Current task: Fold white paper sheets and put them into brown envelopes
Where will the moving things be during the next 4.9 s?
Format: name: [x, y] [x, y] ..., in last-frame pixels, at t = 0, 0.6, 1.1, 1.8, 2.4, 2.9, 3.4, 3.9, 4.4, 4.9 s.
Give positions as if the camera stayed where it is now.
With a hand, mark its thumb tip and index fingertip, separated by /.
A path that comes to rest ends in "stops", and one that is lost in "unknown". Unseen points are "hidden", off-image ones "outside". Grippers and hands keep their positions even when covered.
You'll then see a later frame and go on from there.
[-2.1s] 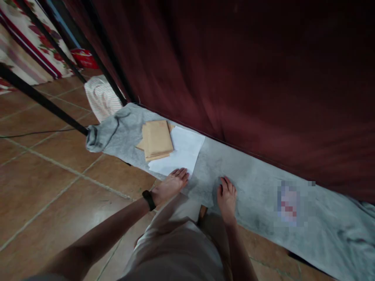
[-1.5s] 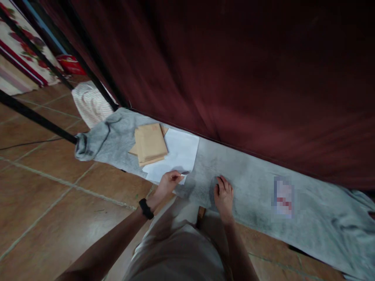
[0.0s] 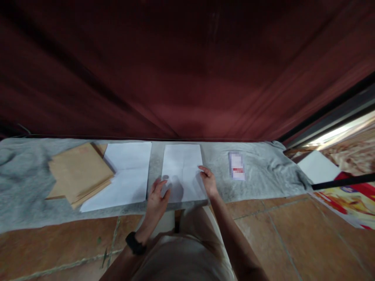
left hand: [169, 190]/[168, 183] [175, 200]/[175, 185] [192, 206]/[196, 193] [190, 198]/[196, 192] [184, 198]/[190, 191] [173, 206]/[182, 195] [158, 202]/[172, 195] [158, 198]/[171, 190] [166, 180]/[167, 180] [167, 183]/[169, 181]
right hand: [201, 174]/[198, 169] [202, 175]/[199, 168] [203, 182]/[200, 174] [203, 184]/[200, 176] [201, 197]/[199, 183] [210, 201]/[199, 193] [210, 199]/[200, 190] [208, 197]/[200, 191] [206, 180]/[203, 179] [204, 181]/[201, 180]

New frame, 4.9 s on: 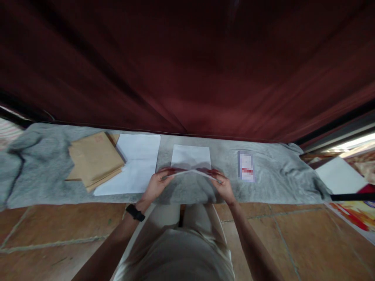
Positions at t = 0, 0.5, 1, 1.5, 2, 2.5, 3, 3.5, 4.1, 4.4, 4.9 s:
white paper sheet: [191, 164] [205, 146] [201, 155] [189, 166] [187, 169] [187, 171] [189, 169] [188, 166] [189, 163] stops
left hand: [173, 176]/[175, 175] [165, 152]/[163, 149] [167, 160]/[176, 163] [174, 179]/[170, 170] [173, 186]/[169, 172] [186, 205]/[194, 194] [172, 189]/[174, 186] [171, 174]/[170, 179] [172, 168]/[169, 173] [172, 167]/[169, 171] [173, 165]/[170, 169]
right hand: [211, 179]/[207, 177] [240, 156]/[239, 155] [225, 143]/[222, 144] [210, 158]/[211, 151] [205, 200]/[198, 189] [206, 197]/[198, 190] [208, 188]/[205, 187] [208, 176]/[207, 179] [207, 171]/[208, 176] stops

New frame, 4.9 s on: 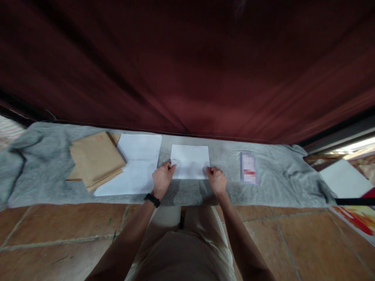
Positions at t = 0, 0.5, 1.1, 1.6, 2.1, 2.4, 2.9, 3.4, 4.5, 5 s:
left hand: [174, 166]/[171, 170] [174, 163]/[171, 167] [175, 158]/[171, 162] [175, 153]/[172, 156] [175, 150]/[172, 154] [175, 150]/[172, 154] [175, 150]/[172, 154] [180, 156]/[183, 153] [185, 165]/[187, 157] [182, 164]/[180, 155]
right hand: [208, 169]/[210, 174] [208, 166]/[210, 171] [208, 161]/[211, 166] [207, 156]/[210, 160] [208, 154]/[210, 157] [201, 157]/[203, 151] [189, 164]/[190, 155] [190, 164]/[190, 155] [187, 157]/[188, 150] [197, 156]/[200, 149]

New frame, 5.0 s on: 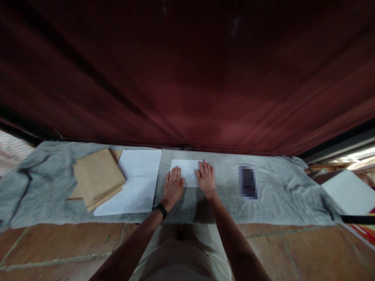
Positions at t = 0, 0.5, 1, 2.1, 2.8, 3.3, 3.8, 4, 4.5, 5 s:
left hand: [182, 179]/[180, 170] [192, 172]/[189, 163] [179, 176]/[175, 166] [175, 167]/[177, 164] [176, 180]/[173, 165] [176, 181]/[172, 167] [194, 187]/[195, 178] [195, 184]/[195, 176] [192, 176]/[192, 168] [190, 187]/[193, 179]

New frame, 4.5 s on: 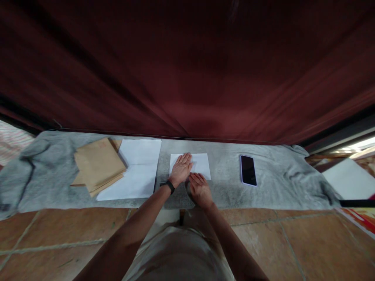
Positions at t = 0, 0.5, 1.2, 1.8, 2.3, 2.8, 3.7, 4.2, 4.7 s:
left hand: [191, 164]/[192, 157] [190, 174]/[192, 167] [188, 174]/[191, 166] [184, 169]/[184, 160] [181, 167]/[179, 158] [190, 173]/[192, 164] [178, 165]/[175, 156] [189, 161]/[189, 153] [191, 157]/[191, 155]
right hand: [191, 184]/[187, 178] [191, 185]/[187, 178] [192, 183]/[187, 178] [188, 168]/[188, 160] [200, 167]/[202, 158] [194, 165]/[195, 158] [205, 168]/[208, 160] [192, 180]/[192, 171] [194, 179]/[194, 170]

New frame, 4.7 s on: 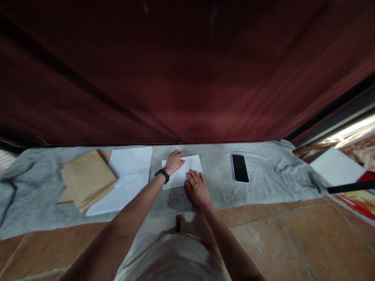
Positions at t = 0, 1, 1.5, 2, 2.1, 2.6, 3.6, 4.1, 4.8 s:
left hand: [183, 161]/[184, 159] [173, 172]/[171, 172] [174, 172]/[172, 172] [176, 170]/[174, 170] [176, 168]/[175, 167] [166, 177]/[176, 173] [170, 175]/[170, 179] [171, 171]/[171, 174] [170, 166]/[169, 166]
right hand: [187, 183]/[187, 174] [195, 177]/[195, 167] [185, 178]/[189, 168] [197, 167]/[197, 162] [199, 163]/[199, 158] [199, 180]/[193, 175] [195, 173]/[195, 174] [195, 169]/[196, 171] [193, 164]/[196, 165]

